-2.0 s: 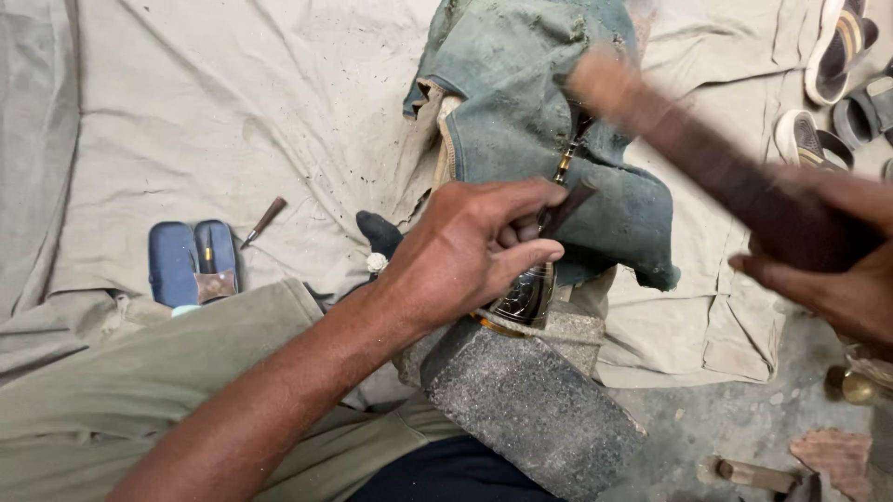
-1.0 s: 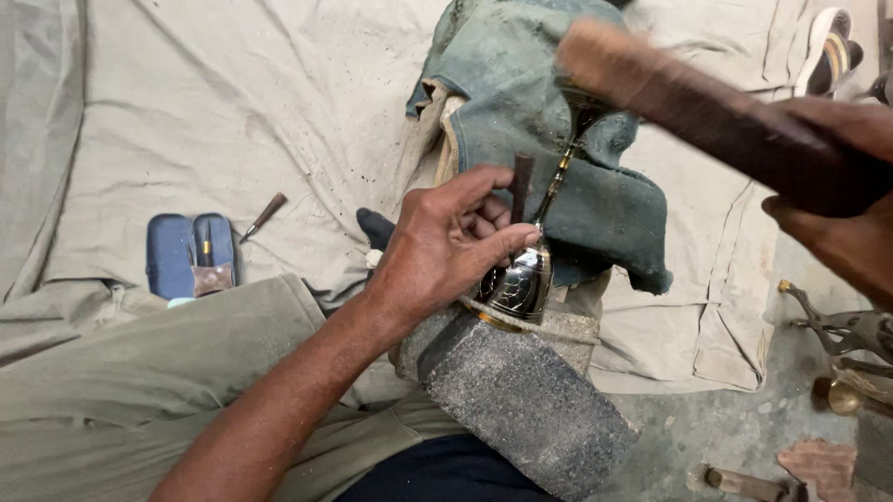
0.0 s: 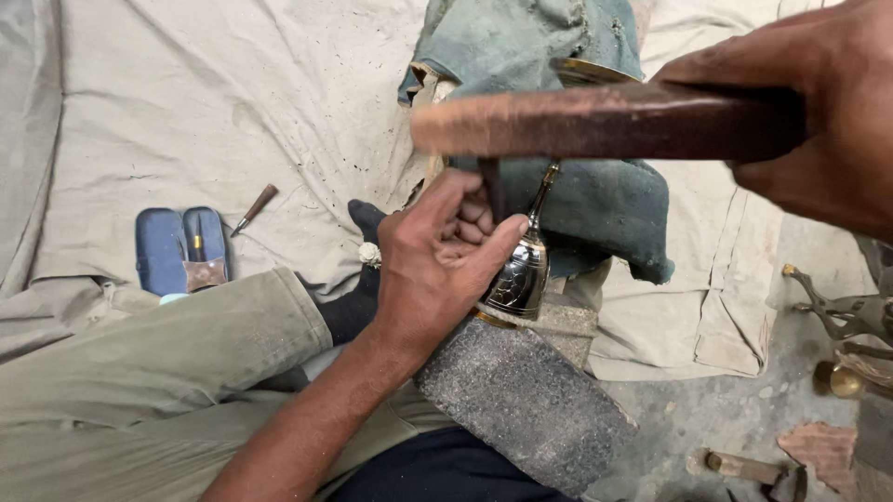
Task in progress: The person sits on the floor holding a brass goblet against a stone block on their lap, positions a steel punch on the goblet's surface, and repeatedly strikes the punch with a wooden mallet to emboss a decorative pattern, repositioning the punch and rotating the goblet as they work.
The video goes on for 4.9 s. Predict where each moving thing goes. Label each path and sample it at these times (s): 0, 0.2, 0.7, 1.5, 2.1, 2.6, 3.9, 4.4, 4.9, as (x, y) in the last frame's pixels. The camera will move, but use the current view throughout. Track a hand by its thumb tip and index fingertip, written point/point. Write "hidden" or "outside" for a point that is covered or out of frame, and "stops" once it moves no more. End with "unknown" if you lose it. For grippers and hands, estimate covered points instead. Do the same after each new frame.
dark wooden mallet stick: (607, 123) (661, 143) (746, 291) (681, 357) (728, 346) (744, 214) (662, 315) (656, 365) (690, 330)
dark steel punch: (495, 195) (527, 192) (586, 284) (596, 332) (589, 281) (497, 244) (589, 295) (595, 347) (608, 287)
left hand: (514, 224)/(493, 197) (538, 227)/(521, 175) (574, 292)/(618, 261) (590, 303)/(595, 319) (572, 287)/(620, 265) (523, 270)/(496, 243) (566, 268)/(594, 267) (591, 322)/(563, 324) (572, 302)/(632, 272)
right hand: (715, 148)/(677, 73) (708, 183)/(708, 122) (643, 331)/(668, 314) (626, 316)/(644, 326) (638, 327)/(659, 324) (704, 289)/(733, 267) (617, 329)/(631, 319) (625, 319)/(648, 322) (614, 322)/(638, 318)

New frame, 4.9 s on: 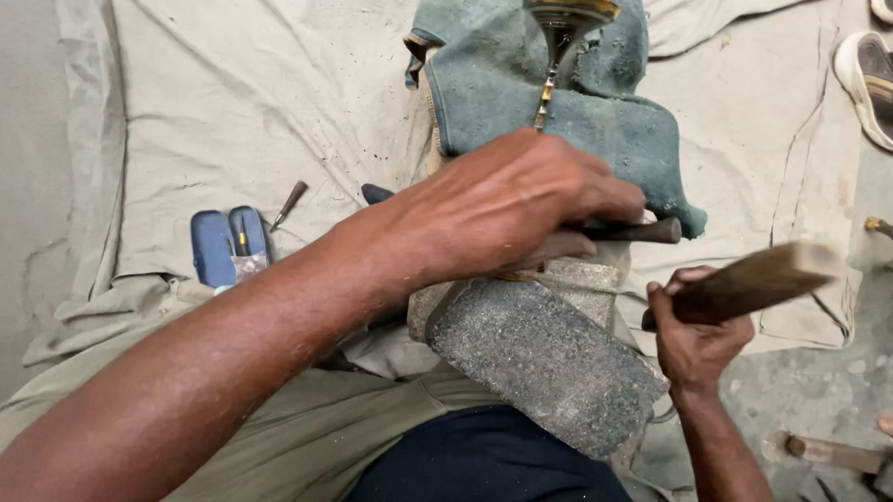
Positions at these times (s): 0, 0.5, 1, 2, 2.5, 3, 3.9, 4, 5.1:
dark wooden mallet stick: (739, 287) (682, 287) (753, 304) (703, 127) (762, 89) (786, 241) (686, 270) (674, 272) (807, 180)
dark steel punch: (621, 231) (606, 254) (604, 249) (504, 189) (555, 191) (599, 220) (609, 229) (608, 232) (592, 194)
left hand: (585, 253)/(644, 213) (611, 234)/(612, 247) (590, 222)/(627, 229) (530, 214)/(498, 194) (556, 222)/(552, 176) (573, 233)/(596, 201) (587, 239)/(635, 214) (587, 237)/(641, 217) (570, 224)/(602, 176)
right hand: (653, 287)/(678, 280) (624, 279)/(646, 273) (661, 277)/(689, 269) (734, 208)/(756, 166) (728, 200)/(717, 156) (710, 254)/(734, 225) (627, 298)/(648, 287) (623, 297)/(645, 285) (707, 240)/(727, 202)

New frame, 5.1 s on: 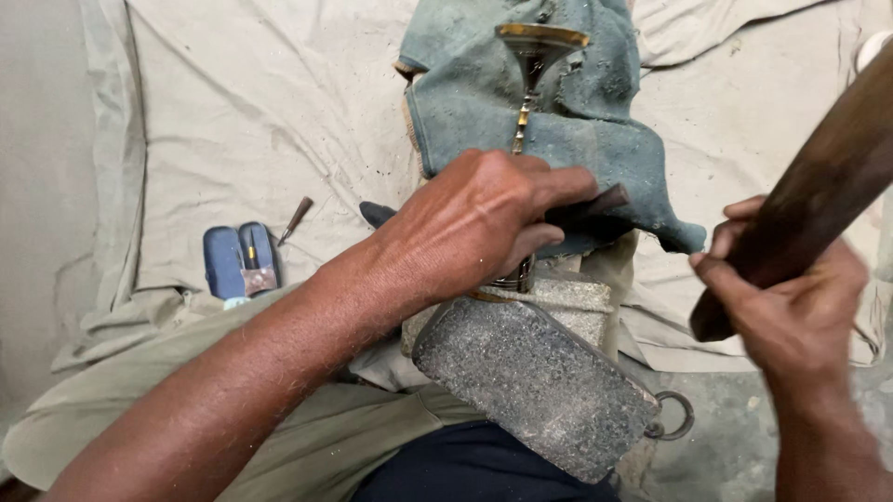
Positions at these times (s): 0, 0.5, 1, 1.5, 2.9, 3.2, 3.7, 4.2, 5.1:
dark wooden mallet stick: (809, 195) (843, 188) (743, 69) (620, 118) (800, 274) (724, 216) (684, 134) (625, 136) (702, 244)
dark steel punch: (579, 213) (507, 182) (493, 188) (530, 189) (552, 177) (565, 185) (530, 171) (528, 181) (490, 216)
left hand: (558, 243)/(588, 195) (529, 210)/(500, 189) (523, 211)/(488, 194) (539, 221)/(523, 184) (547, 215)/(563, 157) (550, 223)/(571, 162) (534, 208)/(530, 169) (536, 213)/(523, 166) (491, 256)/(503, 202)
right hand: (706, 256)/(726, 217) (736, 197)/(772, 157) (719, 140)/(736, 53) (724, 194)/(708, 140) (747, 279)/(798, 243) (682, 299)/(722, 216) (729, 219)/(740, 160) (711, 200)/(674, 118) (634, 304)/(657, 274)

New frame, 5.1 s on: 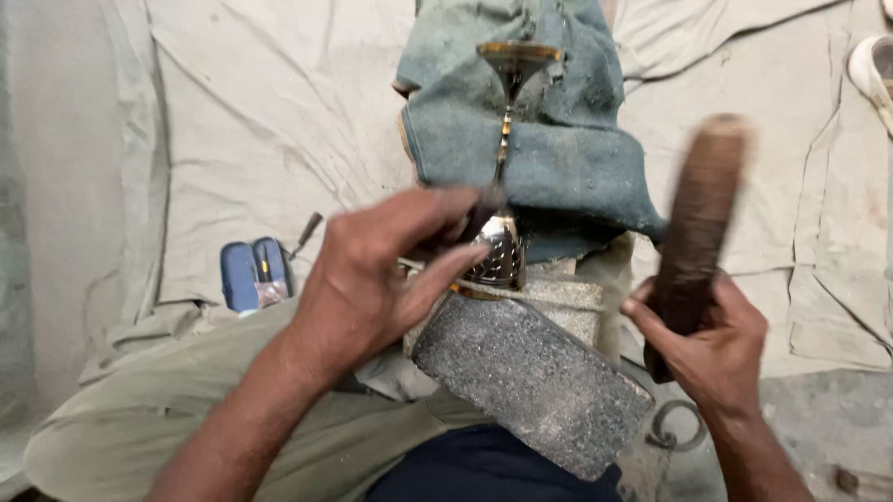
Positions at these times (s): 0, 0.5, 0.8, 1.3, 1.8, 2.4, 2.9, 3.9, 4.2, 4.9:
dark wooden mallet stick: (695, 244) (532, 171) (646, 146) (626, 62) (562, 92) (602, 125) (673, 109) (713, 252) (787, 272) (505, 154)
dark steel punch: (479, 219) (448, 261) (437, 188) (474, 178) (486, 175) (509, 179) (524, 193) (568, 238) (548, 239) (466, 262)
left hand: (481, 257)/(490, 205) (452, 285)/(455, 246) (462, 222)/(451, 196) (503, 205)/(471, 194) (512, 209)/(485, 175) (521, 219)/(505, 165) (530, 230)/(519, 173) (543, 269)/(557, 221) (530, 249)/(561, 218) (453, 285)/(457, 251)
right hand: (631, 305)/(653, 275) (524, 254)/(557, 200) (599, 249)/(633, 211) (692, 139)/(678, 52) (664, 106)/(608, 31) (691, 173)/(663, 90) (695, 211)/(701, 144) (713, 316)/(748, 285) (674, 305)/(732, 257) (498, 261)/(519, 189)

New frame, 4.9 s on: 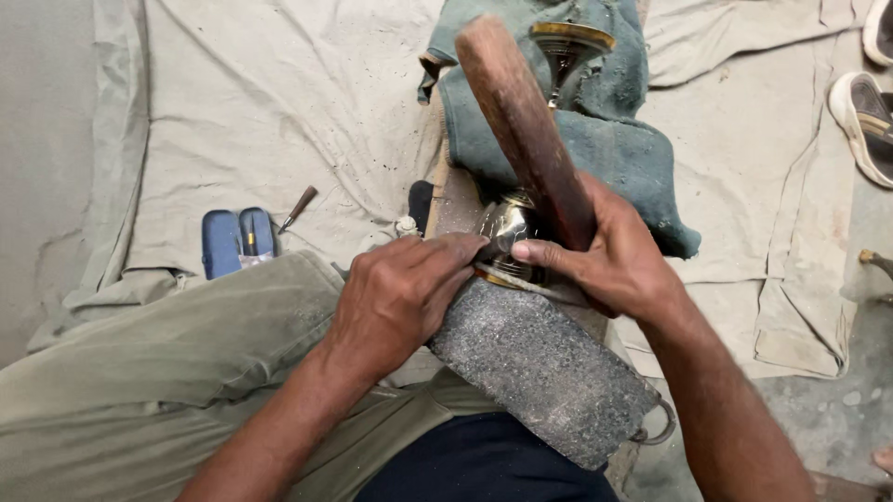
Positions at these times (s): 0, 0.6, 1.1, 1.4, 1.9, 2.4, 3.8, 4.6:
dark wooden mallet stick: (530, 146) (794, 191) (669, 100) (614, 131) (558, 99) (530, 155) (864, 195) (784, 342)
dark steel punch: (483, 252) (497, 201) (517, 196) (492, 211) (470, 217) (478, 222) (596, 223) (612, 281)
engraved black and brass goblet: (534, 167) (541, 150) stops
left hand: (467, 275)/(476, 240) (518, 237)/(502, 200) (529, 231)/(510, 178) (520, 233)/(493, 213) (507, 223)/(482, 216) (513, 228)/(486, 231) (572, 262)/(582, 221) (579, 252)/(605, 261)
right hand: (514, 254)/(537, 184) (686, 225)/(752, 128) (741, 160)/(702, 92) (594, 175)/(564, 118) (664, 138)/(619, 58) (607, 120)/(549, 76) (757, 304)/(794, 260) (695, 340)/(720, 340)

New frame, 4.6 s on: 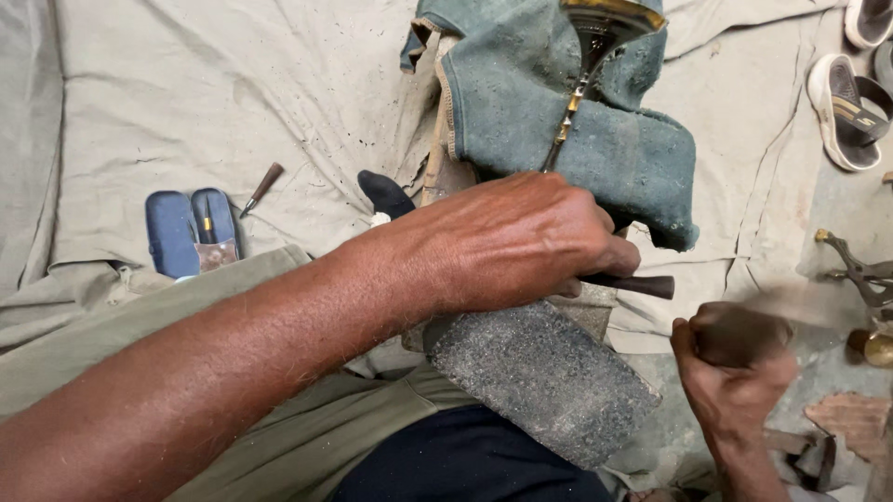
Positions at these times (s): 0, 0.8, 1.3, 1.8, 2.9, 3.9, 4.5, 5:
dark wooden mallet stick: (760, 328) (747, 313) (717, 357) (705, 329) (673, 73) (732, 255) (766, 371) (769, 376)
dark steel punch: (621, 282) (621, 260) (630, 302) (619, 278) (501, 192) (608, 234) (617, 293) (637, 228)
left hand: (587, 250)/(612, 259) (584, 268)/(635, 245) (621, 280)/(606, 283) (588, 244)/(630, 258) (534, 222)/(498, 207) (575, 263)/(600, 224) (591, 258)/(614, 270) (615, 238)/(649, 228)
right hand: (676, 324)/(701, 325) (635, 326)/(659, 310) (657, 313)/(680, 322) (656, 320)/(683, 321) (735, 181)/(765, 141) (684, 313)/(708, 291) (677, 318)/(704, 317) (711, 322)/(749, 331)

